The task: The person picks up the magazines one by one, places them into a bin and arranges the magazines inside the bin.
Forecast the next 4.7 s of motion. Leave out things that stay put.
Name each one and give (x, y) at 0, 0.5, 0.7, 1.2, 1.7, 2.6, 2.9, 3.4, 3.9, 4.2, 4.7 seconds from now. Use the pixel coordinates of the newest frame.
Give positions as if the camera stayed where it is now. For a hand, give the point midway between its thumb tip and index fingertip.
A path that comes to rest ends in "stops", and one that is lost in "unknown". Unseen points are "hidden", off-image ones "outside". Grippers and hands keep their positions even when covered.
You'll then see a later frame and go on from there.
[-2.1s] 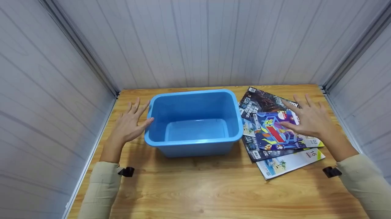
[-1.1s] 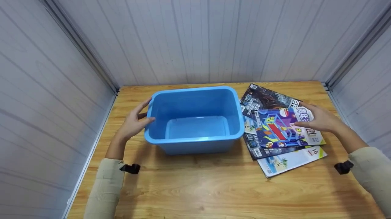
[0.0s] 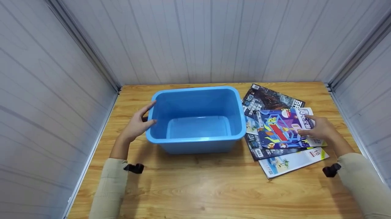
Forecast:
left hand: (154, 109) (155, 109) (155, 109) (155, 109) (154, 109) (154, 110) (154, 109) (155, 112) (157, 107) (160, 119) (164, 146)
right hand: (300, 122) (300, 122) (301, 122) (307, 121) (308, 120) (308, 121) (309, 114) (309, 113) (311, 114) stops

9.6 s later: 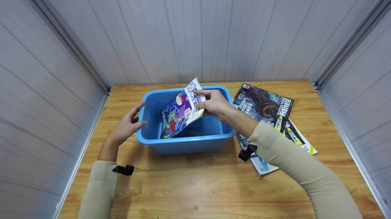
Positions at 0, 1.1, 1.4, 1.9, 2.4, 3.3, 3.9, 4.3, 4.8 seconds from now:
purple cartoon-cover magazine: (181, 111) (180, 115) (182, 117) (186, 119) (189, 121) (191, 127) stops
right hand: (192, 96) (185, 103) (189, 104) (196, 109) (202, 115) (201, 115) (197, 107) (197, 101) (206, 93)

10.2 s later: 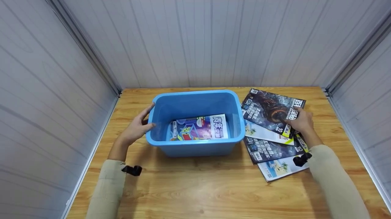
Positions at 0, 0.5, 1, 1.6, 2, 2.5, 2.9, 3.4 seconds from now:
dark sci-fi magazine with orange machine cover: (272, 111) (271, 109) (271, 108) (273, 109) (273, 107) (273, 104) stops
left hand: (153, 112) (153, 112) (153, 113) (153, 112) (154, 112) (154, 112) (154, 111) (158, 125)
right hand: (289, 112) (290, 109) (289, 109) (288, 108) (287, 107) (288, 103) stops

